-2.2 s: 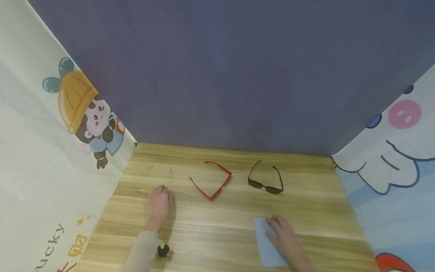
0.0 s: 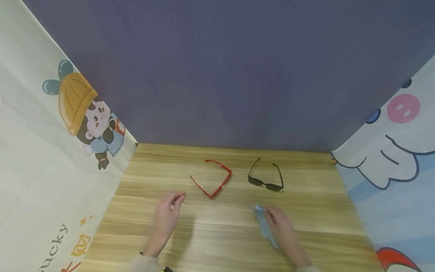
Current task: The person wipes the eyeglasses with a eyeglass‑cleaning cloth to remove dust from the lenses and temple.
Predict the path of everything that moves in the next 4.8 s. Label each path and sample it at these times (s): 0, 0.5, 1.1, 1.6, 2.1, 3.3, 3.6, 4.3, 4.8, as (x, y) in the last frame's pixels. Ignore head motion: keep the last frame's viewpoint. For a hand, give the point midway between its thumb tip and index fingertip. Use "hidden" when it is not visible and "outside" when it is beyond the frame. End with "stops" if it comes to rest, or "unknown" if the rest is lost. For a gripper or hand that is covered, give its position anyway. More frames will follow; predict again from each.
gold wire-frame eyeglasses: (191, 190) (218, 197) (240, 201) stops
light blue cleaning cloth: (266, 225) (252, 216) (239, 214) (234, 210) (234, 208) (234, 212) stops
left hand: (185, 198) (210, 206) (231, 209) (232, 212) (234, 213) (232, 211) stops
right hand: (267, 214) (254, 205) (237, 206) (232, 210) (234, 208) (232, 212) (233, 210) (234, 210) (231, 213)

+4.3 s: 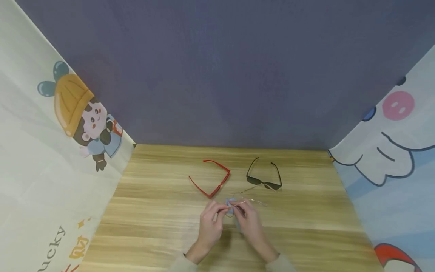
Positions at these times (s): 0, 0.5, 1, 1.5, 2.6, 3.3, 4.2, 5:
light blue cleaning cloth: (233, 212) (233, 212) (242, 211) (239, 214) (242, 221) stops
right hand: (232, 209) (229, 212) (243, 203) (238, 208) stops

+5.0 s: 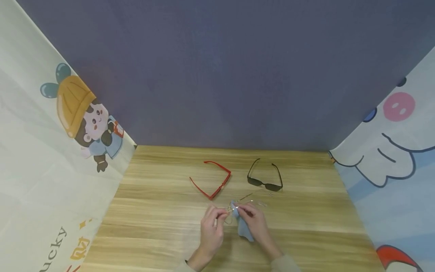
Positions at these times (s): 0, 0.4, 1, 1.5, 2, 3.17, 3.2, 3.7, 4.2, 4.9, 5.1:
gold wire-frame eyeglasses: (237, 207) (237, 208) (237, 209) (231, 208) (217, 204) (223, 211) stops
light blue cleaning cloth: (242, 223) (242, 224) (237, 223) (241, 216) (236, 221) (234, 218) (234, 218) (232, 222) (232, 218) stops
left hand: (230, 216) (230, 216) (230, 217) (230, 214) (233, 214) (230, 209) (230, 209) (228, 207) stops

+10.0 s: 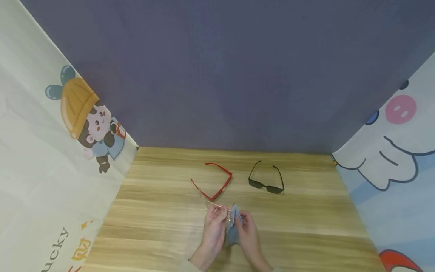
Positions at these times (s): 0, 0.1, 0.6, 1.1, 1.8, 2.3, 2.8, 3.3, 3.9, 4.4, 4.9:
gold wire-frame eyeglasses: (224, 212) (223, 212) (223, 210) (227, 213) (235, 218) (234, 218) (232, 219) (234, 218) (231, 218) stops
light blue cleaning cloth: (233, 225) (234, 226) (238, 229) (244, 222) (229, 217) (230, 217) (249, 208) (232, 218) (251, 208) (234, 222) (251, 209)
left hand: (227, 207) (227, 208) (229, 212) (234, 218) (239, 229) stops
right hand: (238, 217) (238, 218) (243, 218) (246, 213) (233, 219) (236, 223) (252, 204) (237, 222) (254, 202) (235, 219) (255, 201)

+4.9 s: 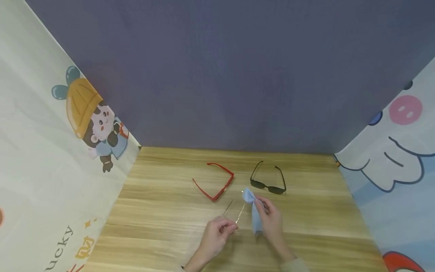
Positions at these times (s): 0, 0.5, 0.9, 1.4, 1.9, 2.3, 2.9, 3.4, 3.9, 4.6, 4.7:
light blue cleaning cloth: (254, 209) (235, 222) (247, 214) (256, 213) (240, 229) (242, 228) (252, 220) (245, 228) (256, 219) (253, 219) (257, 217)
right hand: (257, 201) (236, 221) (248, 206) (262, 202) (239, 214) (242, 212) (255, 208) (246, 213) (259, 208) (256, 208) (261, 205)

